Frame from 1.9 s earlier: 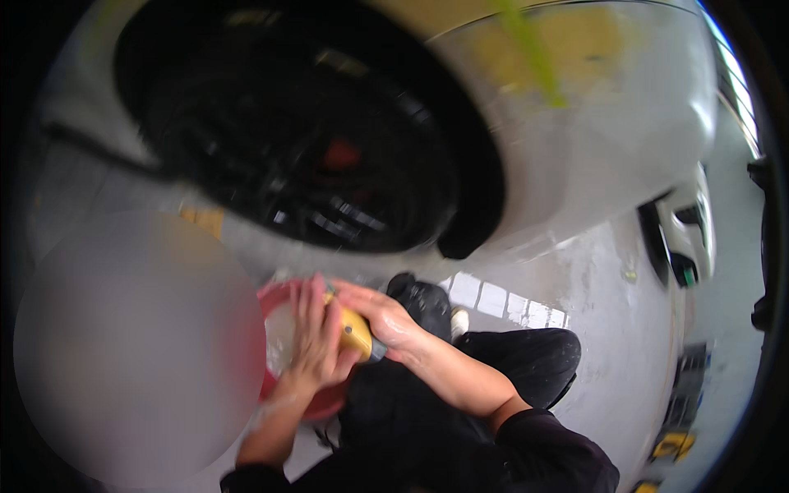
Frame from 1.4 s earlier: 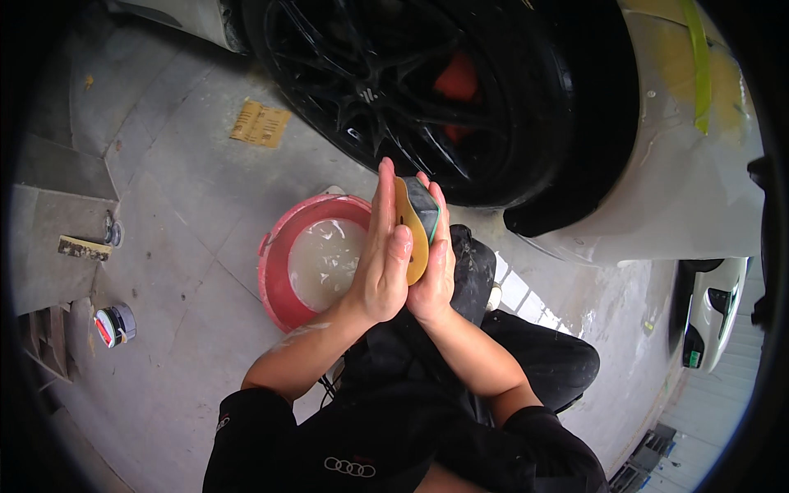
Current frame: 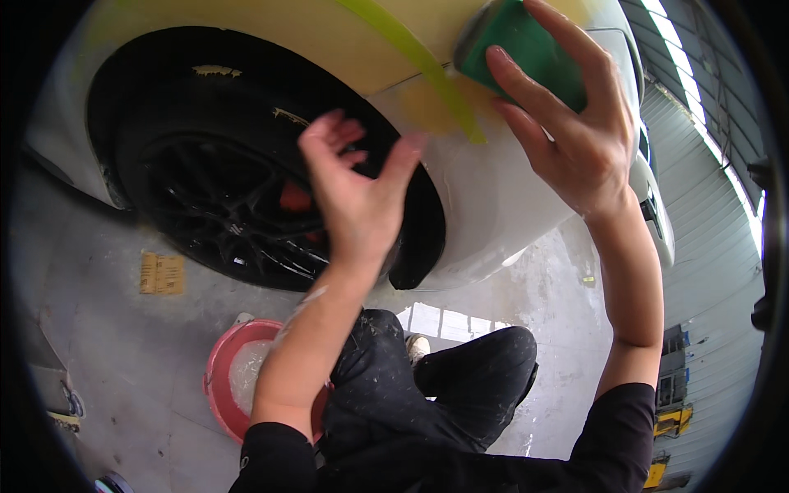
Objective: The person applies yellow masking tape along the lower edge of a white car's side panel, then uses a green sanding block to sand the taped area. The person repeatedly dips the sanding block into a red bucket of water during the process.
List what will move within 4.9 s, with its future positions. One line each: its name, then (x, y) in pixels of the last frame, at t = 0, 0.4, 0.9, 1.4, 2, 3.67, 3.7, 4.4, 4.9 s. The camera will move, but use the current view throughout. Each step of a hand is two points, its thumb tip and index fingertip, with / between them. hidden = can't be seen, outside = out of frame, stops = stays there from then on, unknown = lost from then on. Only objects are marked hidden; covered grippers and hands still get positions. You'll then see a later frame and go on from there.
green and yellow sanding block: (520, 55) (498, 52) (495, 55) (481, 19) (499, 55) (546, 42) (524, 48) (518, 65) (482, 24)
left hand: (418, 133)/(339, 109) (466, 89)/(393, 66) (433, 125)/(354, 84) (204, 324)/(194, 322) (209, 338)/(207, 341) (207, 337)/(205, 344) (207, 337)/(205, 344) (207, 332)/(207, 343) (211, 333)/(209, 340)
right hand: (503, 85)/(492, 47) (476, 34)/(455, 33) (491, 81)/(473, 51) (479, 54)/(461, 15) (494, 84)/(476, 45) (513, 44)/(505, 37) (500, 44)/(497, 39) (508, 87)/(490, 58) (482, 65)/(460, 29)

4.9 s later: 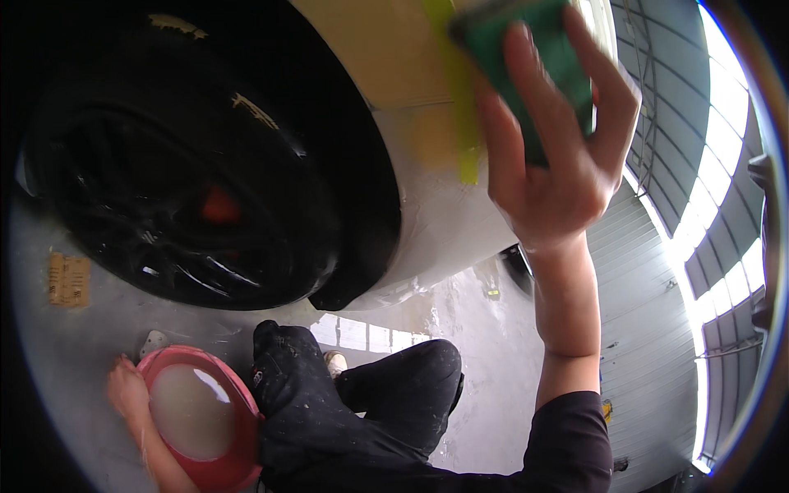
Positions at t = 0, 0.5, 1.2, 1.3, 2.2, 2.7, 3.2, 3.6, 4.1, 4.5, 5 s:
green and yellow sanding block: (528, 68) outside outside hidden outside outside outside hidden hidden hidden outside
right hand: (501, 105)/(510, 66) (479, 47)/(456, 0) outside outside outside outside outside unknown

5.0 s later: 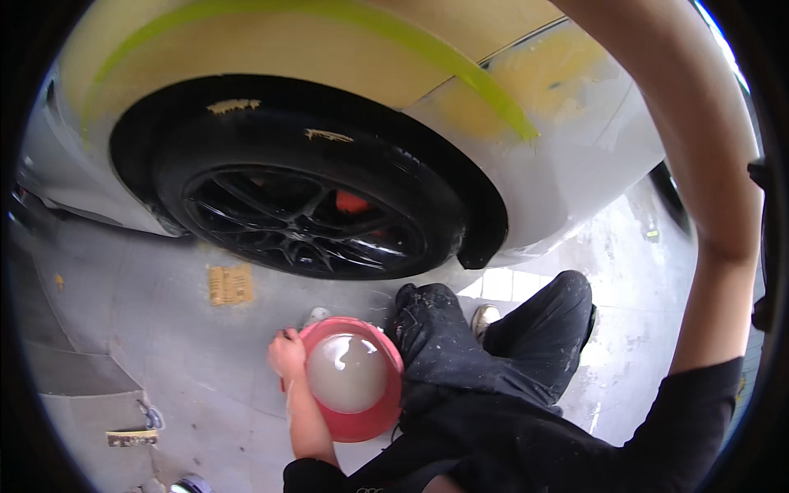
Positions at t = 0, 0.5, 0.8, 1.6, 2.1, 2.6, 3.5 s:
green and yellow sanding block: outside (514, 25) (551, 92) (395, 350) (381, 366) (370, 373) (368, 370)
left hand: (288, 328)/(287, 336) (286, 327)/(283, 336) (286, 321)/(272, 314) (574, 57)/outside (591, 204)/(617, 101) (512, 225)/(519, 176) (426, 141)/(373, 42)

